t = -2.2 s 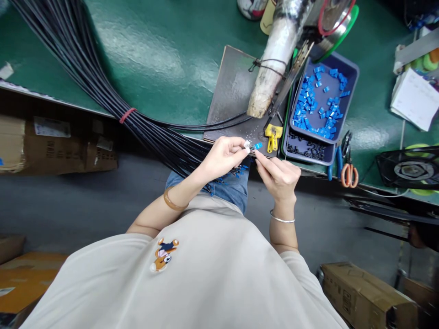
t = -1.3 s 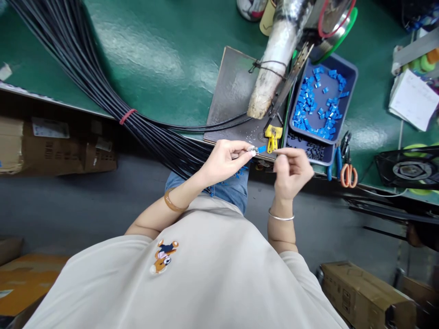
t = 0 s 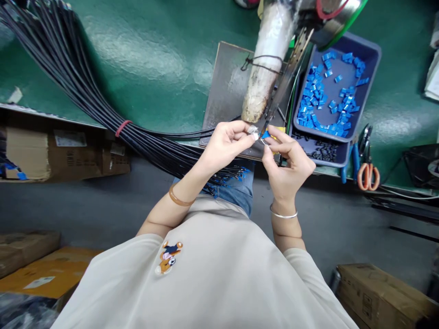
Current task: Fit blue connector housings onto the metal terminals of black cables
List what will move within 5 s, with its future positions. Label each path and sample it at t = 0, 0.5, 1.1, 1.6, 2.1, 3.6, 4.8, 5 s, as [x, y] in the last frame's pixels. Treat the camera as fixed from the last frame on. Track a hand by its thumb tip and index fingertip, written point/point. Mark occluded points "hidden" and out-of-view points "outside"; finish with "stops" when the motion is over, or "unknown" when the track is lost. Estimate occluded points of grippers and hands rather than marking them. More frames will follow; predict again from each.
thin silver solder wire: [263, 143] [263, 142] hidden hidden hidden hidden hidden [333, 169]
left hand: [268, 137]/[258, 141] [268, 137]/[258, 140] [264, 140]/[256, 143] [262, 141]/[258, 143] [262, 144]/[256, 145] [265, 143]/[257, 146] [246, 187]/[248, 180] [222, 228]/[220, 222]

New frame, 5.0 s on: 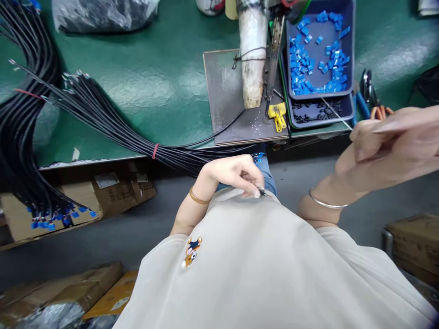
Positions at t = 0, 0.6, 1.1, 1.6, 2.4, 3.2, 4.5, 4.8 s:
black cable with metal terminal: [261, 192] [260, 141] [263, 142] [266, 148] [262, 139] [265, 141] stops
thin silver solder wire: [336, 112] [284, 87] [278, 86] [277, 86] [278, 88] [277, 87] [271, 103] [276, 105]
left hand: [260, 197]/[256, 197] [264, 142]/[257, 150] [264, 141]/[257, 150] [268, 152]/[263, 155] [268, 143]/[259, 147] [270, 146]/[261, 149] stops
right hand: [430, 116]/[369, 122] [279, 134]/[273, 136] [267, 139]/[263, 138] [270, 145]/[268, 147] [272, 137]/[269, 140] [274, 140]/[271, 141] [271, 139]/[270, 144] [278, 141]/[276, 148]

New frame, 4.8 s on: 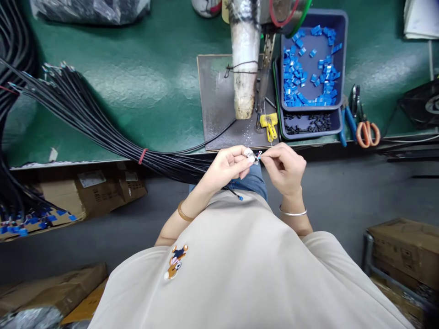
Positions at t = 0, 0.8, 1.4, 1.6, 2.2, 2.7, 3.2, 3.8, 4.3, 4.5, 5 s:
black cable with metal terminal: [254, 156] [247, 149] [255, 144] [255, 143] [256, 146] [256, 146] [255, 147] [254, 146] [252, 146] stops
thin silver solder wire: [267, 119] [302, 73] [268, 102] [268, 103] [267, 106] [268, 106] [266, 112] [266, 113] [269, 123] stops
left hand: [259, 161]/[252, 163] [251, 154]/[250, 153] [257, 147]/[255, 150] [258, 147]/[255, 150] [259, 150]/[257, 153] [259, 150]/[255, 152] [260, 155]/[256, 151] [261, 156]/[256, 149] [260, 149]/[254, 150] [258, 150]/[253, 149] [256, 149]/[249, 152]
right hand: [267, 155]/[265, 161] [306, 117]/[305, 118] [263, 144]/[262, 144] [263, 144]/[261, 145] [263, 144]/[262, 146] [263, 144]/[262, 146] [262, 147]/[265, 154] [258, 149]/[262, 150] [272, 144]/[268, 146] [270, 144]/[266, 145] [267, 144]/[264, 145]

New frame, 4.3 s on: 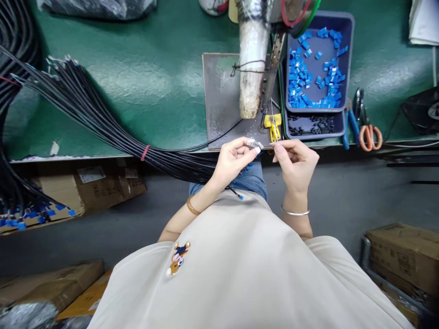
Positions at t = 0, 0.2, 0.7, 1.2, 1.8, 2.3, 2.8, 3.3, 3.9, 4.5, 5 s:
left hand: [263, 149]/[257, 150] [261, 150]/[256, 148] [260, 148]/[253, 152] [262, 150]/[253, 153] [260, 154]/[253, 152] [255, 148]/[251, 150] [259, 148]/[251, 150] [263, 152]/[253, 153] [259, 152]/[251, 156] stops
right hand: [276, 144]/[271, 146] [273, 144]/[270, 146] [271, 144]/[268, 145] [261, 151]/[263, 152] [260, 150]/[263, 151] [259, 150]/[262, 153] [262, 148]/[263, 150] [259, 150]/[262, 152] [262, 152]/[262, 156] [263, 157]/[256, 152] [262, 156]/[256, 154]

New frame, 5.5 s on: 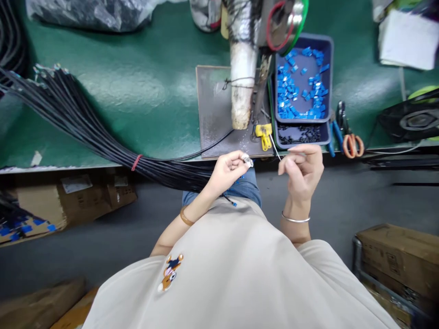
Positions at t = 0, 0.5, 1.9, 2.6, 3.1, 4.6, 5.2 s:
black cable with metal terminal: [248, 161] [246, 160] [249, 151] [250, 155] [249, 151] [248, 139] [247, 139]
small blue connector housing: hidden hidden [264, 150] [260, 150] [255, 152] [254, 139] [253, 139]
thin silver solder wire: [274, 143] [308, 78] [279, 108] [280, 112] [275, 112] [273, 104] [272, 102]
left hand: [252, 165]/[249, 167] [252, 166]/[246, 167] [255, 150]/[246, 156] [257, 158]/[247, 161] [255, 152]/[246, 157] [255, 141]/[251, 145] [255, 143]/[249, 147]
right hand: [285, 160]/[284, 150] [313, 100]/[319, 103] [268, 151]/[273, 154] [264, 153]/[265, 156] [258, 157]/[259, 157] [259, 148]/[260, 153] [259, 148]/[260, 153]

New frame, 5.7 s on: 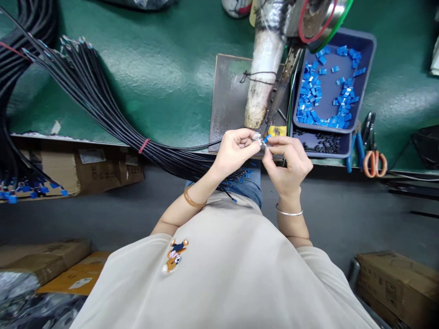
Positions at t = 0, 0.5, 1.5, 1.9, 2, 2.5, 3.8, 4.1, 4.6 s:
black cable with metal terminal: [258, 139] [258, 142] [259, 139] [258, 138] [259, 140] [259, 140] [261, 191] [259, 183] [258, 163]
small blue connector housing: [265, 141] [264, 144] [267, 140] [265, 142] [266, 142] [266, 142] [273, 199] [278, 179] [266, 163]
thin silver solder wire: [292, 102] [291, 103] [291, 102] [291, 103] [291, 103] [292, 102] [295, 142] [288, 129] [287, 119]
left hand: [264, 145]/[260, 146] [264, 150]/[258, 152] [261, 144]/[259, 147] [259, 146]/[257, 149] [259, 146]/[256, 149] [262, 147]/[259, 149] [256, 192]/[254, 198] [260, 186]/[259, 188] [264, 169]/[256, 169]
right hand: [268, 150]/[267, 155] [269, 149]/[266, 151] [268, 147]/[267, 151] [268, 149]/[267, 154] [268, 149]/[267, 153] [268, 149]/[267, 153] [319, 159]/[321, 166] [286, 163]/[289, 166] [271, 159]/[271, 161]

